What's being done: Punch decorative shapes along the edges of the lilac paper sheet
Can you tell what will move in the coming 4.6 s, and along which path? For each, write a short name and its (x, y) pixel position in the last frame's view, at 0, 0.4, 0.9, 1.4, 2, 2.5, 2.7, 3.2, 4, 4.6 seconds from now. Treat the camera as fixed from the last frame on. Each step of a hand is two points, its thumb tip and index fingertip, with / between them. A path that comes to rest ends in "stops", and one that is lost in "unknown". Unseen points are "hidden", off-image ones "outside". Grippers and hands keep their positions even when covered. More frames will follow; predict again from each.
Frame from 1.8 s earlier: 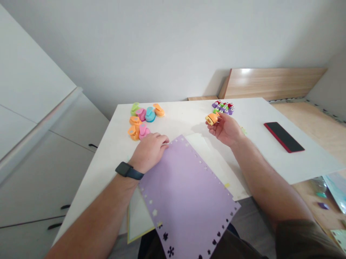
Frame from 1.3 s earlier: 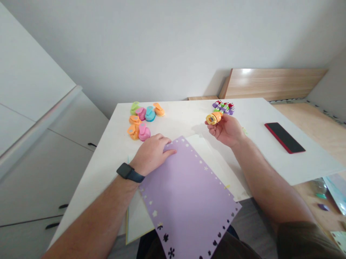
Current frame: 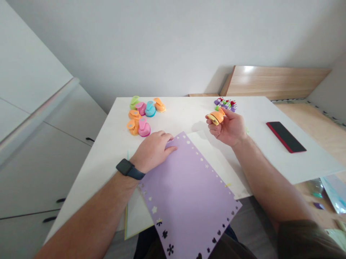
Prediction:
orange craft punch: (216, 117) (219, 116) (222, 115) (221, 115) (222, 114) (247, 105) (251, 106) (250, 106) (245, 108) (242, 109)
right hand: (221, 109)/(211, 115) (221, 111)/(218, 113) (222, 114)/(214, 113) (221, 112)/(210, 115) (222, 110)/(217, 114) (254, 96)/(246, 105) (261, 95)/(251, 106) (259, 95)/(250, 106) (256, 94)/(246, 106) (252, 96)/(244, 107)

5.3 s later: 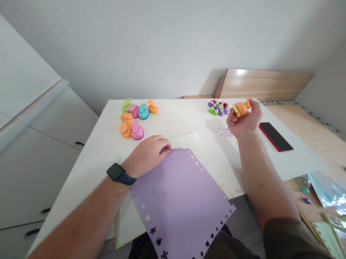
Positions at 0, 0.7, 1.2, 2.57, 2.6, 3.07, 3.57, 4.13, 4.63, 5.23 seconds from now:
orange craft punch: (242, 109) (254, 106) (247, 107) (216, 115) (216, 115) (215, 112) (203, 114) (204, 112) (206, 112) (208, 111)
right hand: (251, 96)/(243, 107) (266, 95)/(254, 104) (259, 95)/(249, 106) (218, 110)/(223, 111) (218, 110)/(223, 111) (218, 109)/(218, 108) (204, 111)/(203, 111) (203, 113)/(208, 113) unknown

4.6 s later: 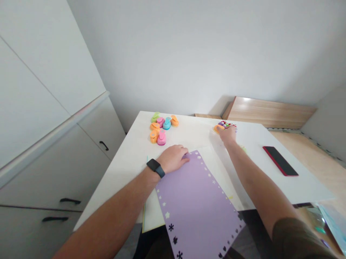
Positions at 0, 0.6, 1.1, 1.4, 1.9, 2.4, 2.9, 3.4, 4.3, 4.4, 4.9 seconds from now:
pink craft punch: (161, 138) (161, 138) (165, 137) (179, 126) (210, 135) (209, 139) (208, 141) (208, 141) (206, 147) stops
left hand: (189, 160)/(185, 158) (189, 160)/(187, 156) (189, 158)/(187, 155) (188, 154)/(185, 156) (191, 148)/(186, 154) (184, 136)/(185, 152) (190, 152)/(186, 154) stops

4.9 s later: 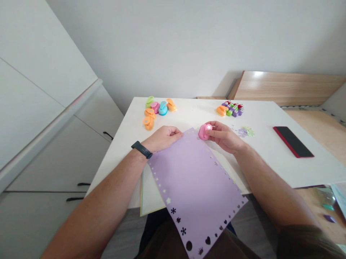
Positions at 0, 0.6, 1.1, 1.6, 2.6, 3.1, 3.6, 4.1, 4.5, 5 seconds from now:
pink craft punch: (205, 132) (206, 131) (206, 130) (207, 129) (201, 136) stops
right hand: (207, 132)/(206, 128) (209, 125)/(208, 130) (209, 126)/(207, 129) (209, 125)/(206, 129) (204, 132)/(201, 131) stops

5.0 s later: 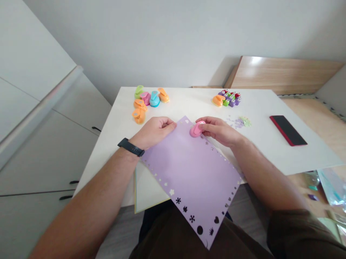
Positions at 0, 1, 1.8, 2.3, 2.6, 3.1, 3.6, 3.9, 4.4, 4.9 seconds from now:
pink craft punch: (197, 129) (197, 127) (196, 125) (195, 125) (196, 125) (196, 125) (197, 124) (198, 121) (197, 122) (193, 126)
right hand: (199, 126)/(196, 124) (201, 122)/(197, 121) (200, 121)/(196, 118) (200, 122)/(196, 118) (200, 122)/(196, 118) (201, 121)/(197, 118) (202, 120)/(198, 117) (204, 116)/(199, 115) (203, 118)/(198, 116) (198, 123)/(195, 119)

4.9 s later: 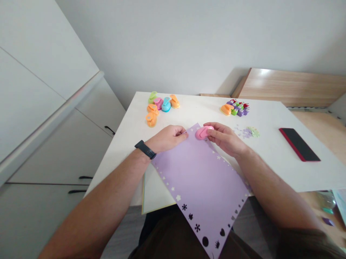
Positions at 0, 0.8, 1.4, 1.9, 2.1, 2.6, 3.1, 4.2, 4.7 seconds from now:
pink craft punch: (203, 133) (202, 135) (202, 135) (202, 136) (203, 134) (210, 130) (212, 127) (219, 123) (222, 121)
right hand: (209, 130)/(205, 126) (204, 133)/(201, 129) (204, 133)/(202, 129) (205, 132)/(202, 131) (205, 133)/(202, 128) (213, 127)/(209, 125) (218, 121)/(212, 124) (225, 114)/(214, 127) (225, 115)/(217, 125)

